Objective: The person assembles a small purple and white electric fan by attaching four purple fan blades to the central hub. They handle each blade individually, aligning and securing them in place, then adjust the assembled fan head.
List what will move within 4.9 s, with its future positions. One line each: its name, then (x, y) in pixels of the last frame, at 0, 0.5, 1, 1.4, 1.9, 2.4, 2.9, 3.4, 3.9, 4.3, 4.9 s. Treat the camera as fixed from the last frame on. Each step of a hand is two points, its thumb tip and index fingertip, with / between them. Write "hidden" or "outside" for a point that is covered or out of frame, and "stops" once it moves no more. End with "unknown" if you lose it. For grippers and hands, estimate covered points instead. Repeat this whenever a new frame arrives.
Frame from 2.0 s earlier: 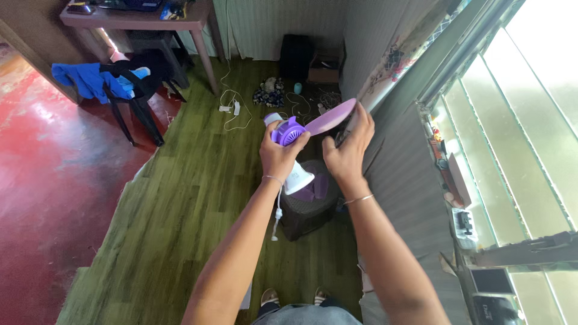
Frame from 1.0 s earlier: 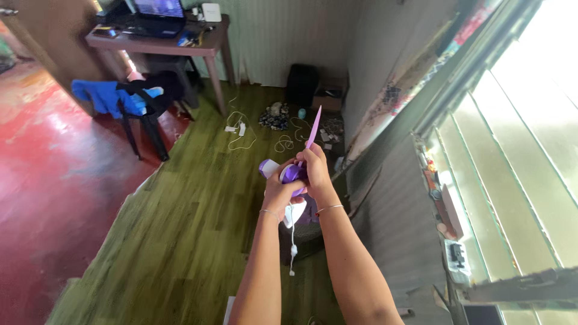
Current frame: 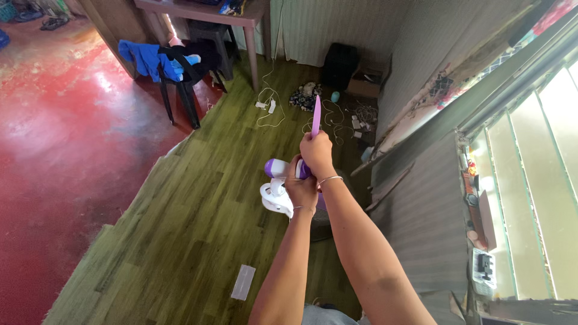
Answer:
purple and white electric fan: (283, 178) (285, 181) (288, 181) (291, 168) (293, 155) (293, 163) (292, 163) (293, 159) (301, 167) (312, 158) (307, 132)
translucent purple fan blade: (316, 121) (320, 125) (327, 127) (335, 117) (344, 101) (341, 108) (341, 110) (342, 106) (369, 111) (384, 123) (380, 125)
left hand: (318, 169)/(307, 155) (323, 171)/(315, 160) (326, 175)/(319, 160) (331, 172)/(318, 154) (335, 149)/(322, 133) (337, 153)/(327, 144) (334, 152)/(322, 142) (335, 157)/(325, 139) (325, 148)/(324, 146) (317, 113)/(327, 130) (329, 87)/(307, 85)
right hand: (308, 133)/(311, 137) (312, 137)/(315, 141) (319, 140)/(322, 144) (319, 134)/(318, 136) (325, 116)/(336, 122) (331, 125)/(334, 126) (331, 127)/(334, 130) (322, 115)/(325, 130) (335, 141)/(320, 114) (339, 135)/(344, 123) (328, 117)/(339, 104)

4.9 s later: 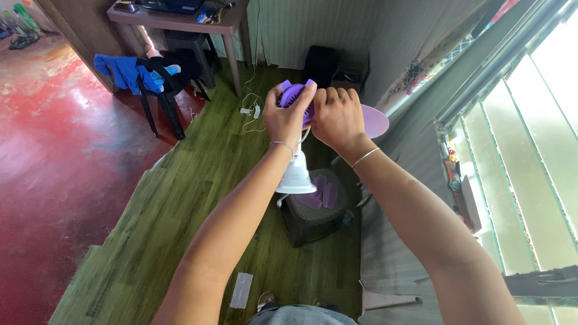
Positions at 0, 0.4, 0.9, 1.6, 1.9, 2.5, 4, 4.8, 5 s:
purple and white electric fan: (294, 131) (290, 124) (291, 126) (296, 129) (296, 129) (296, 144) (306, 137) stops
translucent purple fan blade: (364, 120) (351, 128) (347, 137) (349, 142) (351, 141) (348, 142) (313, 164) (311, 171) (311, 175)
left hand: (312, 86)/(291, 86) (303, 79)/(279, 90) (306, 88)/(292, 99) (312, 93)/(298, 103) (309, 91)/(291, 103) (318, 94)/(310, 98) (319, 116)/(310, 103) (314, 116)/(299, 105) (314, 113)/(300, 103)
right hand: (314, 116)/(323, 103) (310, 109)/(312, 105) (309, 119)/(316, 112) (311, 128)/(320, 120) (311, 127)/(321, 115) (306, 133)/(318, 116) (301, 139)/(301, 142) (301, 138)/(301, 142) (296, 142)/(300, 143)

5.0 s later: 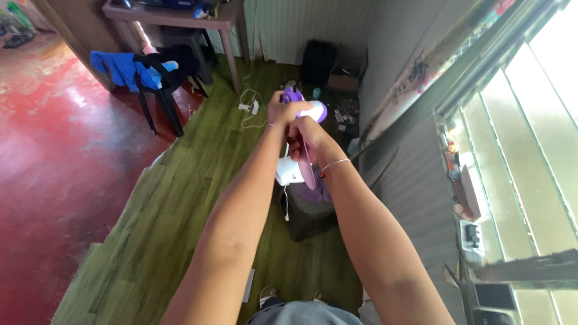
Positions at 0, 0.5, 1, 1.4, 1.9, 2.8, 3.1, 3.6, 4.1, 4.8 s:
purple and white electric fan: (298, 131) (273, 143) (266, 163) (268, 176) (270, 177) (272, 163) (281, 155) (296, 152) (305, 152) (344, 95)
translucent purple fan blade: (306, 166) (332, 170) (342, 175) (325, 187) (312, 190) (311, 174) stops
left hand: (309, 104)/(294, 94) (276, 122)/(261, 113) (272, 153)/(257, 144) (273, 170)/(257, 165) (275, 174)/(261, 172) (273, 156)/(260, 151) (276, 143)/(272, 134) (267, 113)/(273, 140) (286, 122)/(279, 122) (259, 159)/(259, 153)
right hand: (291, 133)/(295, 135) (343, 143)/(339, 137) (353, 177)/(353, 175) (332, 193)/(335, 193) (319, 198)/(321, 198) (281, 182)/(285, 167) (283, 169)/(287, 161) (296, 158)/(303, 149) (315, 158)/(319, 141) (328, 109)/(334, 105)

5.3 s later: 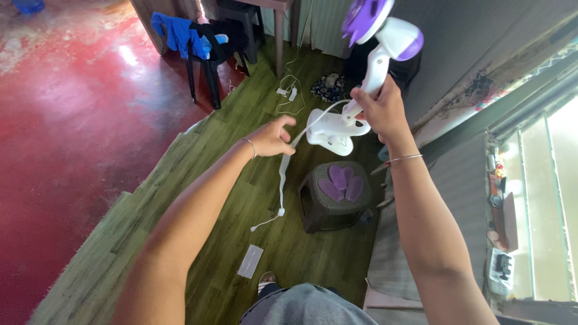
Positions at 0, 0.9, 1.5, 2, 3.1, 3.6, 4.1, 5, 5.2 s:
purple and white electric fan: (373, 77) (303, 88) (258, 67) (249, 73) (238, 92) (237, 97) (274, 106) (298, 126) (299, 133)
left hand: (293, 154)/(294, 125) (319, 105)/(314, 102) (298, 51)/(300, 67) (288, 77)/(289, 83) (263, 57)/(266, 69) (268, 74)/(268, 88) (302, 107)/(293, 123) (314, 110)/(308, 101) (319, 117)/(313, 111)
right hand: (354, 92)/(364, 85) (317, 103)/(320, 80) (286, 156)/(295, 133) (315, 138)/(309, 134) (288, 135)/(297, 125) (306, 139)/(300, 128) (298, 149)/(305, 135) (310, 163)/(309, 164) (318, 142)/(336, 140)

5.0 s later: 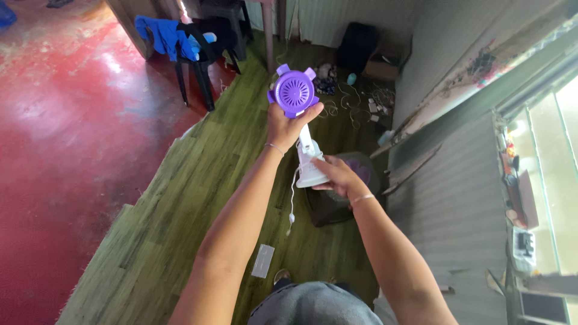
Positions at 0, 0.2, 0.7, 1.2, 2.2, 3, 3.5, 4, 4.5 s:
purple and white electric fan: (301, 125) (304, 132) (307, 138) (332, 132) (359, 125) (358, 128) (361, 135) (356, 137) (355, 138)
left hand: (319, 108)/(310, 99) (323, 114)/(316, 107) (330, 130)/(315, 93) (341, 130)/(308, 85) (360, 113)/(353, 114) (349, 124)/(341, 119) (352, 124)/(352, 126) (339, 126)/(347, 125) (340, 125)/(339, 123)
right hand: (314, 160)/(313, 161) (321, 138)/(338, 134) (300, 126)/(334, 80) (343, 108)/(354, 85) (413, 106)/(396, 102) (405, 118)/(386, 108) (403, 128)/(387, 113) (386, 129)/(384, 113) (381, 130)/(382, 113)

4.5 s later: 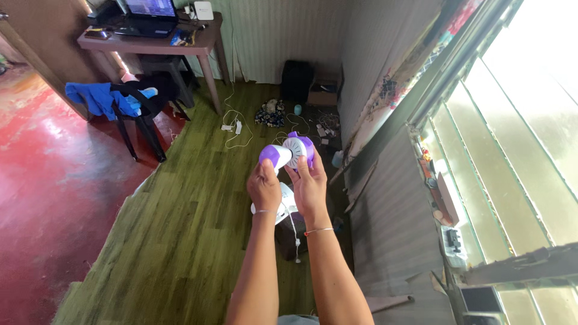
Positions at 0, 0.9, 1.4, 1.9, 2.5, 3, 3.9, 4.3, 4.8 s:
purple and white electric fan: (284, 169) (282, 150) (278, 153) (265, 165) (269, 170) (275, 181) (276, 195) (277, 196) (273, 192)
left hand: (267, 160)/(271, 157) (279, 143)/(282, 139) (278, 128)/(274, 144) (275, 139)/(271, 157) (266, 145)/(266, 144) (264, 152)/(262, 161) (255, 167)/(260, 173) (255, 168)/(267, 177) (259, 168)/(262, 171)
right hand: (303, 158)/(304, 142) (293, 154)/(300, 122) (285, 151)/(302, 120) (278, 158)/(299, 123) (272, 174)/(293, 138) (285, 193)/(295, 155) (293, 197)/(292, 201) (292, 195)/(292, 198) (289, 193)/(290, 195)

